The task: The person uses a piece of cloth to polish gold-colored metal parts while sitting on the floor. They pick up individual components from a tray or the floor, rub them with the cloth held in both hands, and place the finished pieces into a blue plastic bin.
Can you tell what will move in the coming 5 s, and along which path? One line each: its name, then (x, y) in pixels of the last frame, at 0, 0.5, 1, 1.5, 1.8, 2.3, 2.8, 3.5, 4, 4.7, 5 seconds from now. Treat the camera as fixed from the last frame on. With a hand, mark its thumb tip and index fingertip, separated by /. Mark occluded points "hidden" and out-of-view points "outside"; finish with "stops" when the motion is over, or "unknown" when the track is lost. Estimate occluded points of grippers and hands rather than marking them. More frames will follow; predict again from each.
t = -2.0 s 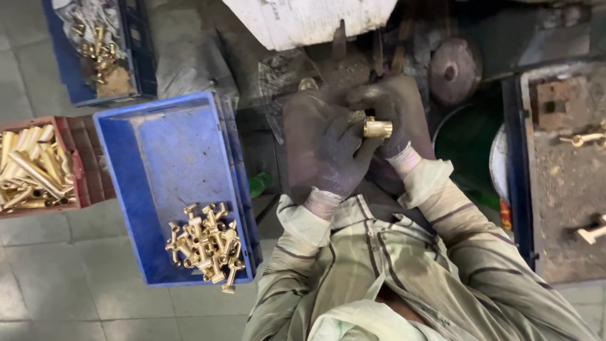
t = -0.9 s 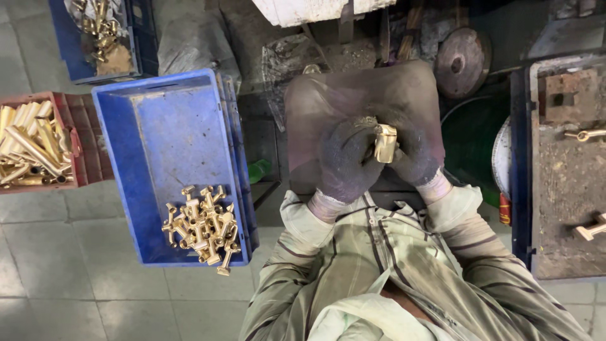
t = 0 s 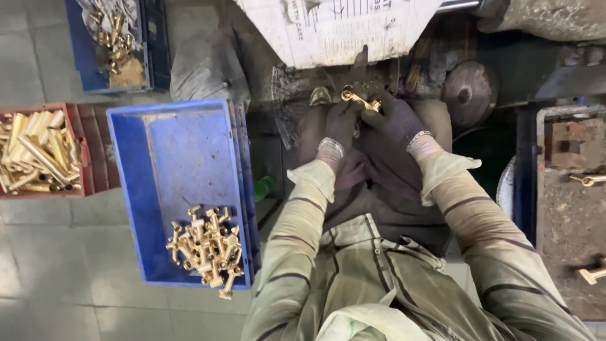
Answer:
brass faucet body with T-shaped ends: (362, 100) (360, 100) (366, 101) (355, 99) (355, 103) (360, 99) (373, 116) (362, 103) (367, 98) (357, 99) (356, 99)
left hand: (354, 109)/(360, 103) (352, 116)/(358, 105) (357, 120)/(365, 106) (349, 113)/(354, 103) (351, 115)/(358, 105) (355, 108)/(360, 103) (366, 114)/(363, 111) (360, 104)/(363, 106) (360, 101)/(363, 99) (348, 107)/(351, 104) (351, 103)/(353, 102)
right hand: (364, 114)/(368, 90) (362, 110)/(374, 95) (366, 112)/(381, 103) (357, 107)/(371, 98) (359, 111)/(373, 101) (364, 109)/(379, 101) (364, 135)/(366, 116) (367, 106)/(356, 110) (371, 106)/(363, 107) (360, 111)/(351, 113) (360, 108)/(352, 108)

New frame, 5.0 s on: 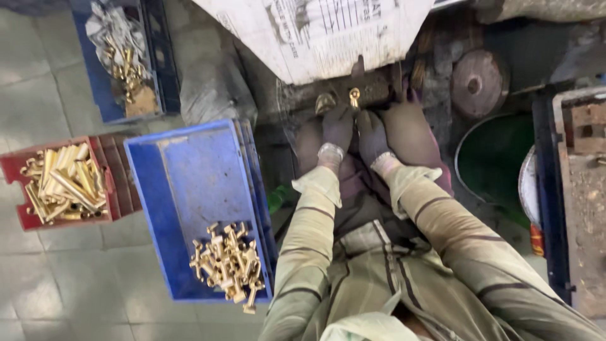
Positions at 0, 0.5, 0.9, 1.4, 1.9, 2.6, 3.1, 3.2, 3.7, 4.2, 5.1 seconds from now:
brass faucet body with T-shaped ends: (355, 100) (362, 101) (367, 98) (361, 137) (374, 145) (365, 135) (354, 116) (354, 113) (352, 114) (358, 119) (361, 108)
left hand: (351, 106)/(353, 104) (359, 105)/(358, 107) (362, 102)/(362, 100) (371, 138)/(359, 133) (324, 143)/(305, 128) (317, 133)/(297, 109) (348, 105)/(340, 94) (349, 104)/(343, 94) (347, 101)/(341, 92) (352, 98)/(354, 93) (353, 98)/(355, 92)
right hand: (360, 109)/(353, 110) (366, 110)/(357, 115) (363, 114)/(364, 106) (366, 150)/(366, 122) (361, 165)/(369, 145) (355, 159)/(358, 127) (350, 129)/(350, 111) (346, 128)/(343, 108) (346, 129)/(346, 110) (352, 136)/(347, 112) (353, 119)/(352, 110)

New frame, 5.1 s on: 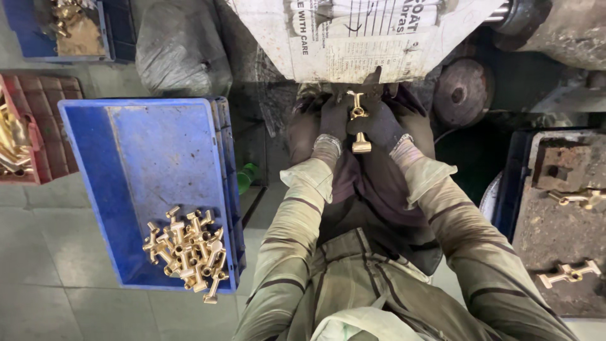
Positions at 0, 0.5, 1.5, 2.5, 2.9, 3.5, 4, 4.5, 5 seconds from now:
brass faucet body with T-shaped ends: (359, 115) (354, 107) (351, 120) (360, 133) (358, 113) (377, 140) (390, 177) (355, 121) (355, 127)
left hand: (351, 100)/(353, 93) (345, 96)/(348, 91) (343, 97)/(346, 93) (356, 110)/(354, 103) (345, 100)/(348, 92) (339, 124)/(344, 112) (331, 149)/(344, 137) (351, 112)/(339, 97) (352, 104)/(353, 97)
right hand: (351, 127)/(352, 117) (348, 121)/(346, 109) (344, 138)/(342, 118) (349, 142)/(353, 122) (351, 129)/(355, 118) (370, 156)/(370, 135) (376, 187)/(386, 163) (348, 143)/(354, 119) (342, 142)/(341, 119)

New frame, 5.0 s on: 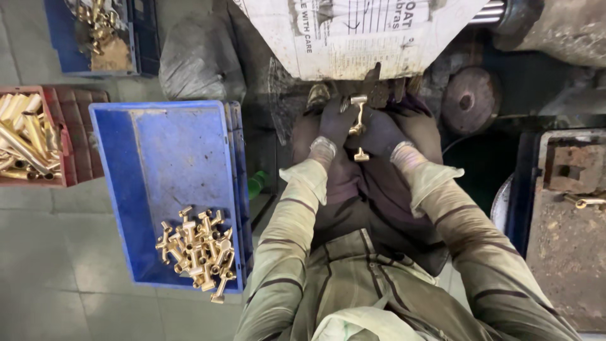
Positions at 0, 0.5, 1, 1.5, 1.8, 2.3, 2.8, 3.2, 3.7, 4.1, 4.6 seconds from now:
brass faucet body with T-shaped ends: (359, 128) (358, 118) (359, 123) (362, 116) (368, 136) (370, 137) (367, 124) (378, 159) (423, 309) (448, 298) (502, 274)
left hand: (356, 107)/(357, 101) (351, 105)/(353, 97) (357, 106)/(347, 92) (354, 109)/(358, 99) (361, 113)/(356, 99) (359, 114)/(356, 107) (353, 108)/(356, 106) (360, 124)/(359, 112) (407, 229)/(420, 212) (425, 233)/(431, 206) (408, 215)/(418, 193)
right hand: (346, 140)/(345, 119) (349, 132)/(349, 123) (350, 128)/(355, 108) (351, 130)/(349, 119) (351, 145)/(354, 119) (350, 148)/(352, 124) (353, 137)/(355, 131) (358, 170)/(356, 140) (392, 201)/(424, 196) (403, 197)/(436, 191) (447, 197)/(476, 200)

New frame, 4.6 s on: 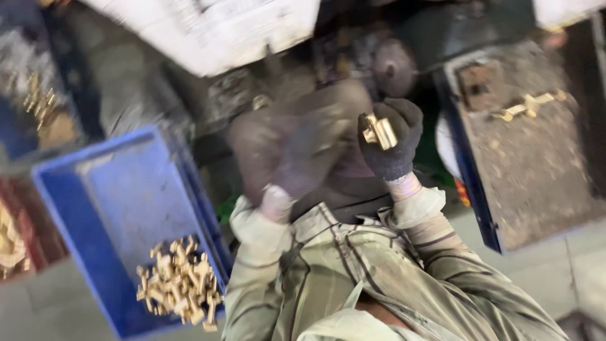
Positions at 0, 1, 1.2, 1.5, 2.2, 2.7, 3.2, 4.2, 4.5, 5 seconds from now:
brass faucet body with T-shaped ends: (380, 132) (531, 124) (530, 117) stops
brown polishing compound block: (476, 87) (476, 87) (476, 87) (489, 93) (298, 80) (281, 72) (280, 67) (313, 64) (321, 58) hidden
left hand: (337, 144)/(333, 118) (287, 130)/(290, 124) (288, 132)/(292, 125) (284, 136)/(286, 128) (293, 94)/(296, 90) (283, 86)/(290, 88) (284, 85)/(291, 88) (248, 119)/(259, 114) (258, 127)/(261, 118) (277, 115)/(278, 114)
right hand: (368, 118)/(383, 105) (503, 138)/(516, 137) (514, 136)/(535, 136) (476, 99)/(507, 82) (299, 88)/(303, 69) (284, 79)/(285, 74) (284, 77)/(286, 70) (305, 69)/(318, 70) (314, 71)/(321, 56) (393, 153)/(398, 148)

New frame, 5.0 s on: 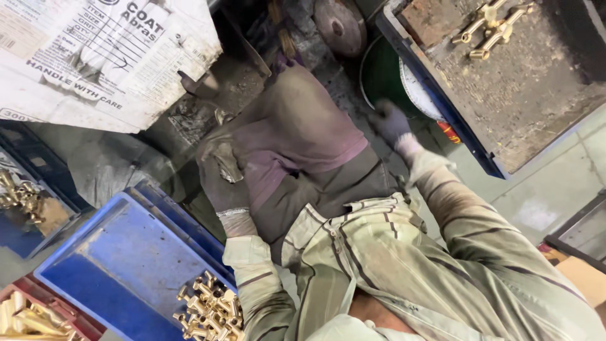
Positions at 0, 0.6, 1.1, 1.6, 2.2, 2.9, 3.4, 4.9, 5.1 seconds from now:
left hand: (224, 148)/(226, 143) (220, 156)/(225, 156) (222, 145)/(223, 145) (208, 157)/(220, 154) (237, 162)/(234, 161) (246, 160)/(236, 157) (233, 148)/(220, 144) (202, 133)/(210, 123) (204, 127)/(214, 121)
right hand: (370, 118)/(374, 110) (364, 137)/(364, 133) (355, 157)/(360, 155) (348, 91)/(361, 81) (338, 67)/(342, 56) (329, 83)/(329, 83) (303, 64)/(304, 64) outside outside

